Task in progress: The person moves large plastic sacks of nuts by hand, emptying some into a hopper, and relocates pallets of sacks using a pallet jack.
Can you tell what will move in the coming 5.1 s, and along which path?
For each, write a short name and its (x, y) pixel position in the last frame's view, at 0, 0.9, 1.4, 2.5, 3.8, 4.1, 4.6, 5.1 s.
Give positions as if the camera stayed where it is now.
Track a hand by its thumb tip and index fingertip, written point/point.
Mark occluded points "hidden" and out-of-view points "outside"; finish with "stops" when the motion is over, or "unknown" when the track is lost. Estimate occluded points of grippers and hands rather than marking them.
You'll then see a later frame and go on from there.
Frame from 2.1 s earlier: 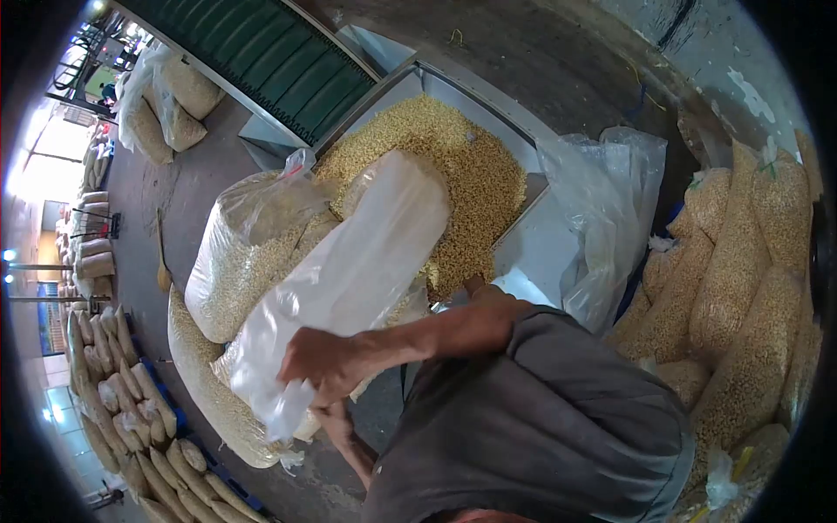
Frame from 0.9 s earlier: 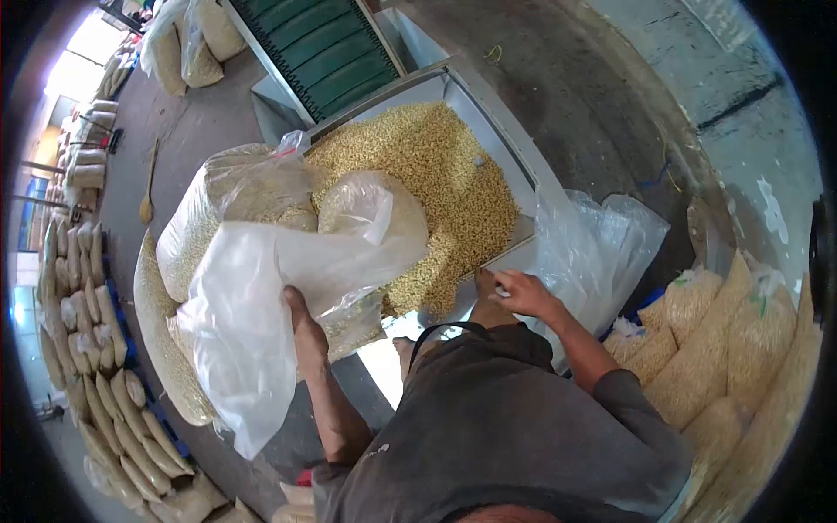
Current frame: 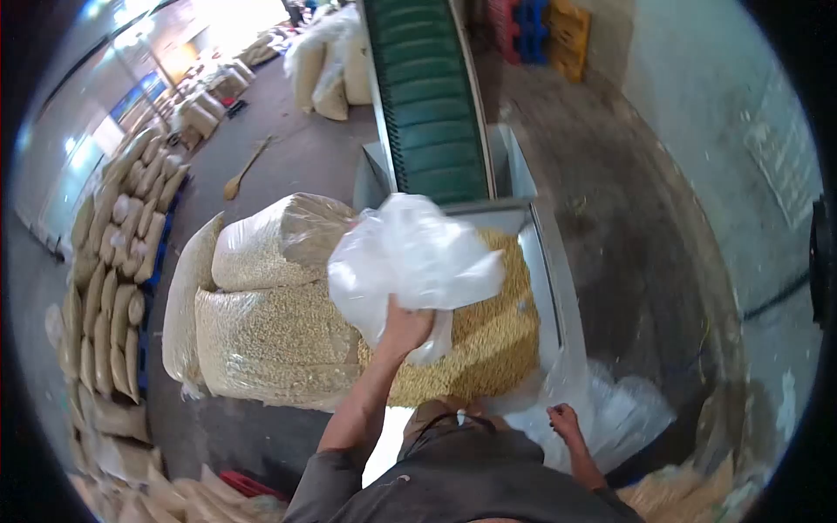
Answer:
large clear plastic sack: (412, 259) (477, 308) (489, 311) (559, 282) (522, 294) (555, 294) (682, 316) (601, 439)
left hand: (434, 295)/(431, 280) (442, 407)/(447, 376) (306, 465)/(310, 471) (376, 429)/(384, 435) (395, 514)/(407, 515) outside (407, 467)/(417, 470) (398, 455)/(412, 459)
right hand: (547, 410)/(551, 412) (549, 320)/(563, 310) (599, 302)/(606, 298) (598, 266)/(603, 259) (595, 226)/(596, 208) (644, 257)/(643, 245) (786, 328)/(793, 315) (648, 454)/(654, 446)

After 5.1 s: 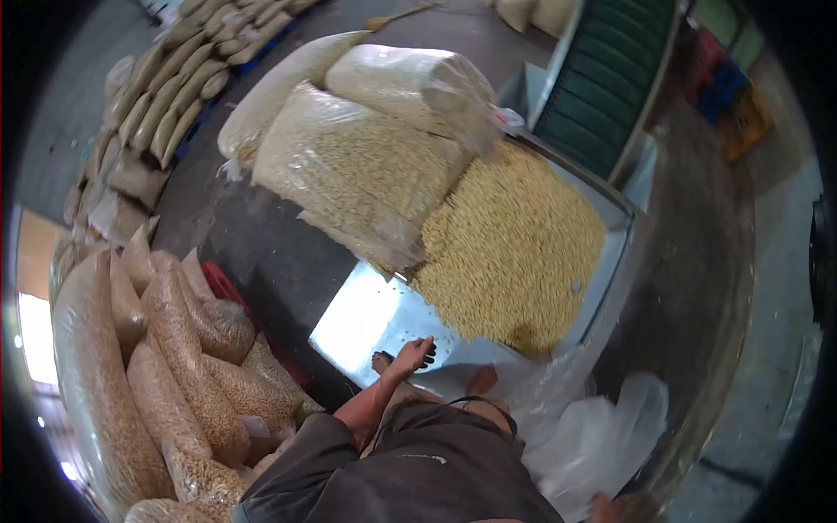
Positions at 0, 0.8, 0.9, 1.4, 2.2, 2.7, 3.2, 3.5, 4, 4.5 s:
large clear plastic sack: (599, 442) (524, 446) stops
left hand: (428, 336)/(432, 348) (198, 302)/(204, 301) (158, 287)/(163, 282) (99, 222)/(101, 216) (119, 171)/(118, 172) (132, 149)/(134, 151) (163, 183)/(166, 187) (168, 173)/(169, 175) (187, 99)/(188, 102) (223, 80)/(222, 85)
right hand: (610, 487)/(617, 484) (395, 385)/(403, 388) (381, 357)/(389, 361) (272, 243)/(281, 247) (222, 169)/(225, 172) (205, 148)/(208, 150) (198, 118)/(203, 120) (201, 112)/(206, 114) (210, 113)/(210, 117) (250, 65)/(252, 68)

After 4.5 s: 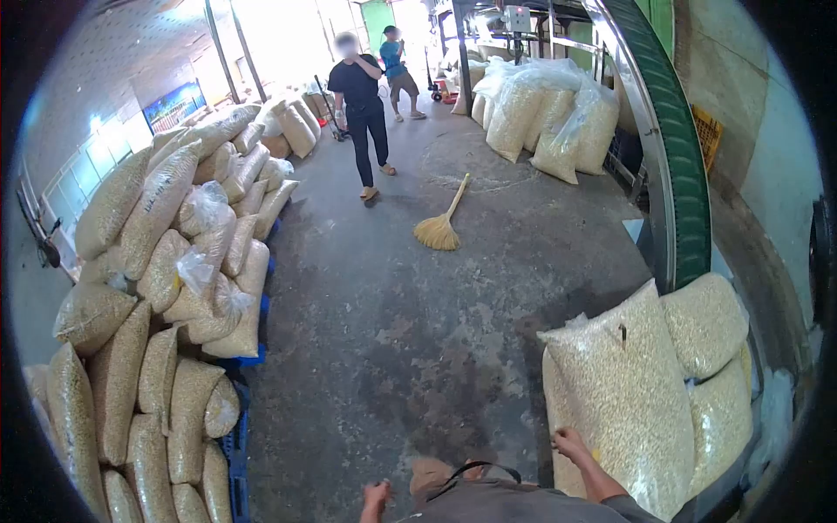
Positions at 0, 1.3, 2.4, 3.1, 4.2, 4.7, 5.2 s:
left hand: (386, 480)/(386, 487) (444, 260)/(444, 270) (455, 247)/(455, 254) (461, 242)/(460, 249) (470, 224)/(469, 231) (470, 225)/(469, 232) (461, 243)/(461, 250)
right hand: (553, 434)/(552, 436) (554, 281)/(554, 286) (557, 247)/(558, 253) (559, 248)/(559, 254) (562, 251)/(563, 257) (559, 256)/(560, 263) (554, 248)/(554, 254)

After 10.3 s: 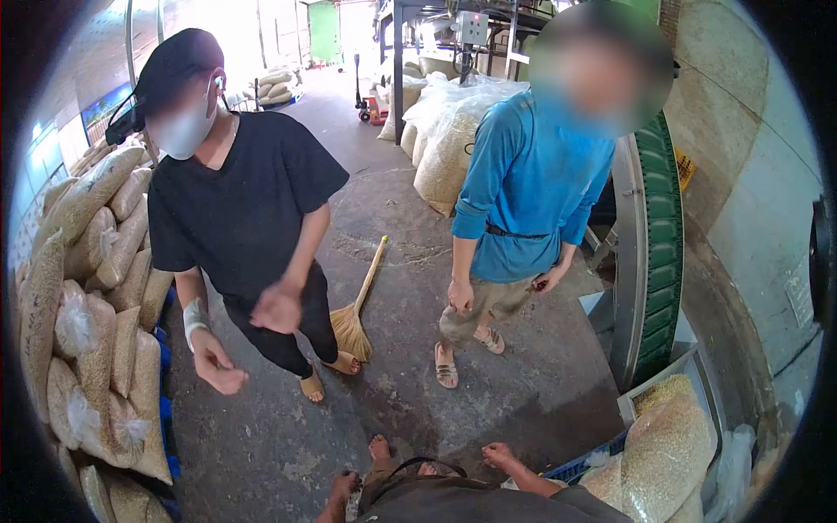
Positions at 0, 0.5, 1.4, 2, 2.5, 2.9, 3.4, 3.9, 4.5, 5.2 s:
left hand: (357, 471)/(358, 477) (357, 470)/(358, 476) (362, 466)/(364, 472) (364, 460)/(364, 468) (364, 462)/(365, 469) (369, 461)/(367, 467) (368, 461)/(365, 466) (367, 466)/(365, 474) (369, 462)/(368, 468) (365, 444)/(368, 449)
right hand: (481, 448)/(483, 451) (483, 447)/(484, 449) (485, 443)/(485, 446) (487, 439)/(488, 442) (487, 436)/(487, 439) (493, 438)/(494, 438) (497, 444)/(497, 438) (491, 442)/(487, 438) (490, 444)/(487, 443) (482, 402)/(479, 403)

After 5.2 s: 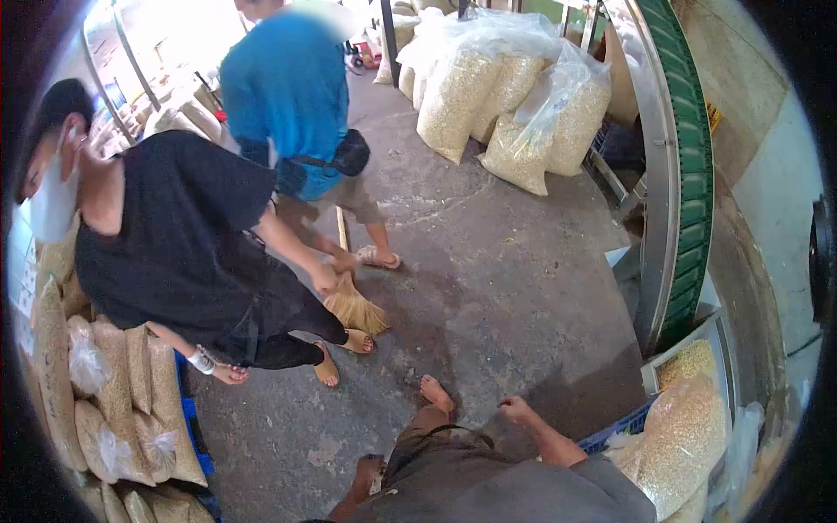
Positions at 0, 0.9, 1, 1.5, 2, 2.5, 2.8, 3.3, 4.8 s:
left hand: (377, 451)/(381, 455) (362, 340)/(365, 351) (363, 353)/(368, 363) (462, 412)/(472, 411) (519, 414)/(524, 411) (536, 439)/(542, 436) (701, 422)/(682, 442) (776, 325)/(782, 322) (531, 413)/(535, 412)
right hand: (500, 408)/(497, 406) (496, 307)/(494, 309) (485, 285)/(483, 288) (424, 231)/(423, 235) (469, 289)/(464, 294) (527, 280)/(524, 280) (519, 288)/(516, 288) (538, 287)/(533, 290) (536, 284)/(533, 287)

